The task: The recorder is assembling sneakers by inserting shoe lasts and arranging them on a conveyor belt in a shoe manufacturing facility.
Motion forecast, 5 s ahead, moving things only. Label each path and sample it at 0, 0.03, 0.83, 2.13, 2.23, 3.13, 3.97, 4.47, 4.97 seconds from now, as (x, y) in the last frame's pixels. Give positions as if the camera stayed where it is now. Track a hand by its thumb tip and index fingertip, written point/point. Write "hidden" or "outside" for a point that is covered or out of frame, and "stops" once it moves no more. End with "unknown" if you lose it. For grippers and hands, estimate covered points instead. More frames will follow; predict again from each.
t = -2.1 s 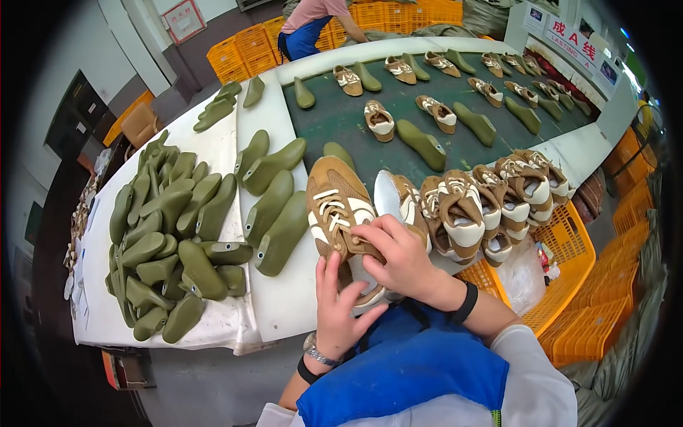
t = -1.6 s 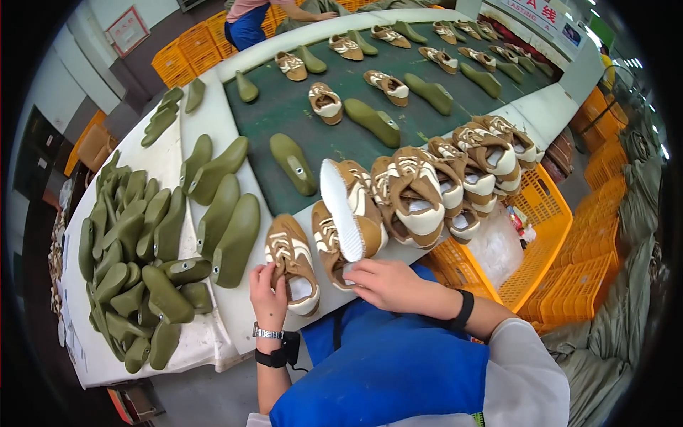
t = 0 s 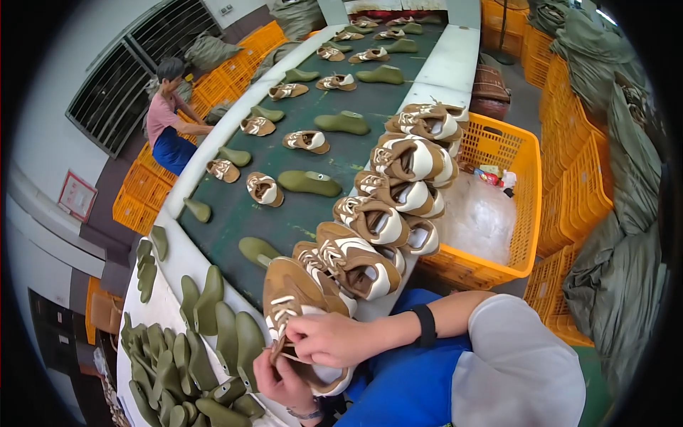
brown sneaker with white stripes: (301, 318) (305, 321) (284, 321) (268, 329) (268, 331) (288, 312) (240, 369) (214, 264) (230, 241)
left hand: (281, 355)/(275, 348) (276, 356)/(272, 349) (311, 348)/(305, 332) (312, 351)/(288, 332) (317, 354)/(292, 334) (343, 349)/(309, 341) (261, 399)/(238, 397) (225, 274)/(213, 275) (253, 253)/(242, 236)
right hand: (310, 355)/(310, 353) (312, 359)/(317, 357) (321, 334)/(315, 330) (312, 336)/(274, 326) (307, 325)/(268, 312) (299, 320)/(288, 305) (453, 209)/(452, 201) (445, 251)/(454, 250) (454, 260)/(456, 256)

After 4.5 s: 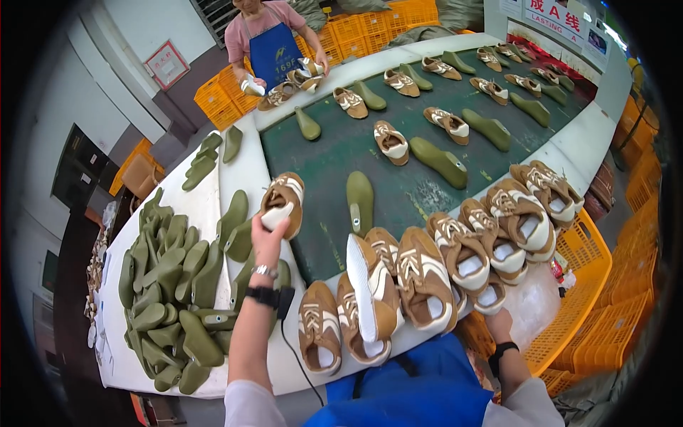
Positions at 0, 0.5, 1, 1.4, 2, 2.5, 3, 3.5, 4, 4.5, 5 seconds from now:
brown sneaker with white stripes: (282, 205) (305, 188) (318, 187) stops
brown sneaker with white stripes: hidden hidden (202, 164) (202, 164) (219, 267) (289, 375) (286, 345) (316, 341) (335, 342) stops
green plastic shoe last: (360, 202) (360, 202) (347, 193) (361, 185) stops
left hand: (287, 220)/(272, 213) (321, 210)/(319, 188) (338, 199)/(348, 192) (328, 224)/(333, 200) (224, 284)/(217, 283) (252, 354)/(249, 349) (290, 374)/(263, 358) (312, 355)/(292, 341) (329, 350)/(319, 338) (322, 351)/(294, 333) (330, 352)/(336, 344)
right hand: (485, 310)/(492, 313) (487, 322)/(491, 319) (489, 319)/(490, 317) (484, 314)/(494, 312) (476, 309)/(482, 302) (367, 363)/(349, 340) (329, 353)/(306, 334) (351, 350)/(329, 346) (364, 354)/(359, 356) (358, 365)/(349, 367) (355, 348)/(354, 338)

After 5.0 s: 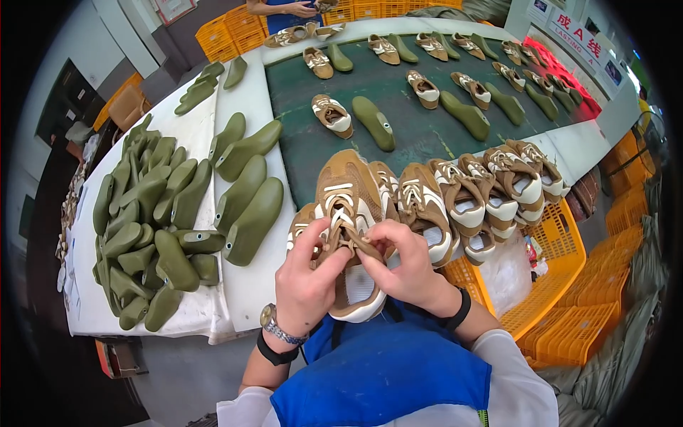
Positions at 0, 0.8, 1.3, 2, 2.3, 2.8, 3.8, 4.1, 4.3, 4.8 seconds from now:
brown sneaker with white stripes: (302, 224) (302, 224) (302, 224) (302, 224) (302, 224) (302, 224) (300, 272) (313, 246) (300, 242) (300, 242)
brown sneaker with white stripes: (350, 230) (357, 242) (555, 271) (511, 142) (247, 161) (255, 248) (235, 235) (235, 252) (237, 253) (259, 240)
brown sneaker with white sole: (384, 188) (384, 188) (384, 188) (384, 188) (384, 188) (384, 188) (384, 188) (384, 188) (297, 193) (309, 184)
left hand: (332, 260)/(343, 248) (338, 295)/(348, 303) (508, 313)/(546, 286) (469, 165)/(485, 152) (242, 248)/(226, 235) (286, 291)/(273, 290) (263, 293)/(246, 290) (260, 308)/(244, 304) (260, 311)/(243, 306) (276, 302)/(259, 295)
right hand: (362, 255)/(368, 238) (391, 260)/(397, 236) (538, 281)/(554, 270) (515, 248)/(534, 227) (479, 296)/(488, 289) (458, 288)/(464, 279) (392, 219)/(367, 212) (357, 194)/(340, 201) (301, 189)/(302, 184) (313, 192)/(284, 184)

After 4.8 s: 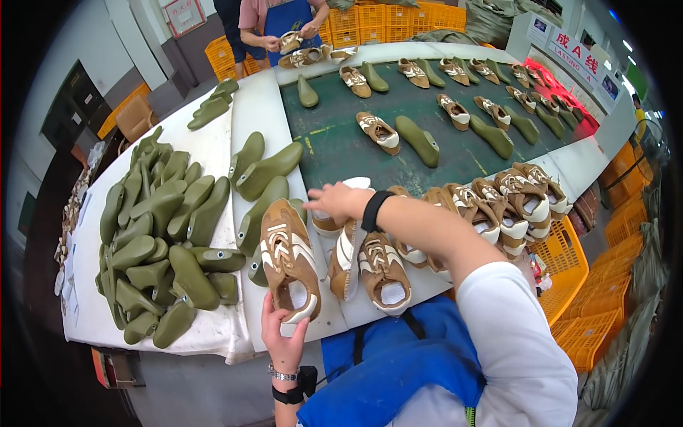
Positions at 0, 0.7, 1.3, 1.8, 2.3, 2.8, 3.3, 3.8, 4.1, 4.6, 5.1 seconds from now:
brown sneaker with white stripes: (344, 259) (344, 259) (360, 203) (452, 196) (436, 212) (434, 223) (464, 222) (493, 214) (489, 202) (478, 183) (335, 143)
brown sneaker with white stripes: (289, 260) (297, 271) (294, 280) stops
brown sneaker with white sole: (337, 207) (417, 184) (399, 255) (413, 234) stops
green plastic shoe last: (259, 269) (259, 269) (259, 269) (259, 269) (259, 269) (259, 269) (274, 241) (339, 162) (367, 162) (383, 156) (383, 156)
left hand: (305, 322)/(288, 315) (318, 311)/(300, 283) (343, 229)/(324, 207) (388, 293)/(363, 247) (358, 260)/(353, 238) (360, 269)/(356, 245) (262, 269)/(244, 258) (336, 171)/(320, 173) (371, 173)/(360, 183) (439, 277)/(454, 237) (328, 172)/(319, 162)
right hand: (338, 215)/(309, 206) (419, 218)/(437, 161) (407, 292)/(407, 259) (400, 248)/(423, 193) (401, 258)/(406, 220) (407, 275)/(391, 274) (474, 244)/(473, 223) (495, 258)/(494, 240) (489, 246)/(488, 229) (467, 220)/(470, 200) (520, 284)/(521, 283)

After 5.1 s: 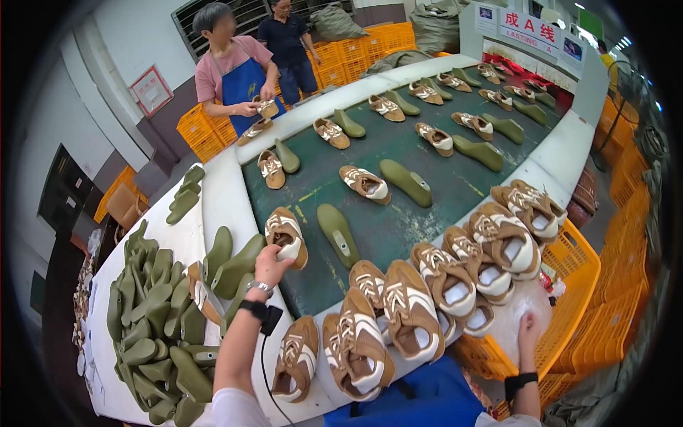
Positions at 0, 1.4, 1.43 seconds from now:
brown sneaker with white stripes: (286, 236) (294, 219) (294, 219)
left hand: (291, 261)/(281, 251) (246, 338)/(226, 326) (248, 341)/(227, 328)
right hand: (522, 317)/(524, 314) (499, 325)/(497, 331) (499, 326)/(498, 331)

